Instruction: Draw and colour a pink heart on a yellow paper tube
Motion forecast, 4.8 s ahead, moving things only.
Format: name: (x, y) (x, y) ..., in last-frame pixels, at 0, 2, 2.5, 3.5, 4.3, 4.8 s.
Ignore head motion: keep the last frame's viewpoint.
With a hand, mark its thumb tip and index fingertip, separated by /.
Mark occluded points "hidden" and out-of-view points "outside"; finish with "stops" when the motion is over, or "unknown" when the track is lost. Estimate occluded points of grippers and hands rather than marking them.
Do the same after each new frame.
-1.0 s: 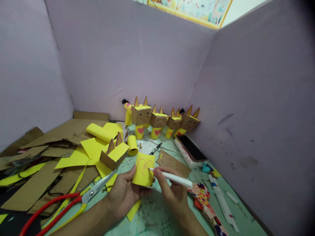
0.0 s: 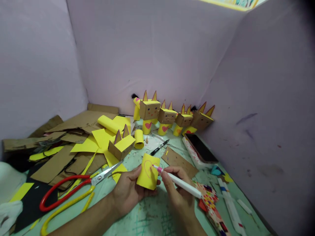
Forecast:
yellow paper tube with heart: (148, 172) (146, 177) (142, 166) stops
pink marker with white barrel: (177, 181) (181, 181) (197, 232) outside outside outside
left hand: (143, 164)/(154, 167) (144, 167)/(149, 164) (138, 163)/(145, 159) stops
right hand: (163, 171)/(163, 173) (175, 168)/(170, 178) (184, 222)/(184, 232) (168, 235)/outside outside outside

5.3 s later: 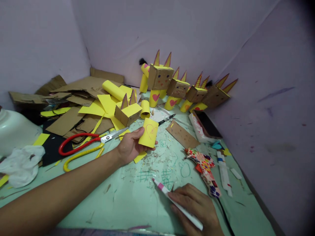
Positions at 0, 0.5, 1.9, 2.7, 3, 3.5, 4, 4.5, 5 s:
yellow paper tube with heart: (149, 133) (151, 140) (152, 141) (151, 140) (150, 139) (151, 139) (152, 141) stops
pink marker with white barrel: (178, 204) (210, 137) (180, 145) (179, 143) (178, 143) (176, 144) (176, 145) (178, 144) (179, 143)
left hand: (144, 128)/(152, 128) (148, 132)/(156, 133) (149, 134)/(156, 136) (148, 133)/(156, 135) (147, 132)/(155, 134) (147, 132)/(156, 134) (150, 133)/(158, 135) (151, 134)/(159, 136) (151, 135)/(159, 137)
right hand: (177, 205)/(167, 194) (206, 139)/(199, 137) (175, 141)/(169, 139) (172, 136)/(170, 141) (170, 137)/(169, 140) stops

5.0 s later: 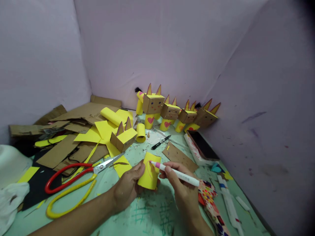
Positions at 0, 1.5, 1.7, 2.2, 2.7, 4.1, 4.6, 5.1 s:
pink marker with white barrel: (175, 172) (176, 174) (177, 173) (175, 173) (179, 173) (174, 174) (188, 181) (177, 183)
left hand: (147, 163)/(155, 164) (147, 162)/(155, 164) (146, 162)/(155, 164) (147, 162)/(156, 162) (146, 161)/(155, 162) (157, 184)/(162, 166) (155, 183)/(157, 168) (156, 188)/(158, 169)
right hand: (166, 166)/(162, 167) (167, 168)/(163, 170) (168, 166)/(164, 168) (167, 166)/(163, 167) (170, 165)/(166, 168) (166, 167)/(161, 167) (177, 171)/(171, 173) (168, 177)/(166, 177)

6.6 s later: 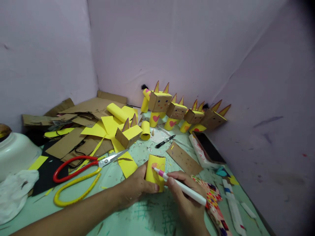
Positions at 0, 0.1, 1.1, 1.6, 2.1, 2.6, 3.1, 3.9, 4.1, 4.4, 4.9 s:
pink marker with white barrel: (179, 186) (179, 184) (184, 184) (185, 185) (185, 182) (186, 182) (182, 183) (184, 184) stops
right hand: (169, 178)/(166, 178) (169, 178)/(166, 178) (174, 177)/(171, 178) (176, 176)/(172, 178) (174, 177)/(170, 177) (178, 173)/(174, 175) (173, 176)/(171, 177) (175, 177)/(173, 177) stops

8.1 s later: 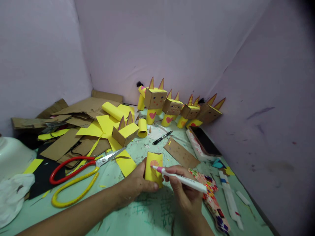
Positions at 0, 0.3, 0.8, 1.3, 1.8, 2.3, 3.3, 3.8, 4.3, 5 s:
pink marker with white barrel: (179, 178) (180, 178) (184, 178) (181, 178) (186, 177) (185, 179) stops
right hand: (171, 176)/(166, 173) (173, 175)/(167, 174) (176, 173)/(169, 173) (175, 174)/(168, 174) (179, 173)/(172, 172) (179, 173)/(172, 173) (177, 175)/(169, 174) (176, 175)/(168, 176) (175, 175)/(168, 175) (178, 173)/(171, 176)

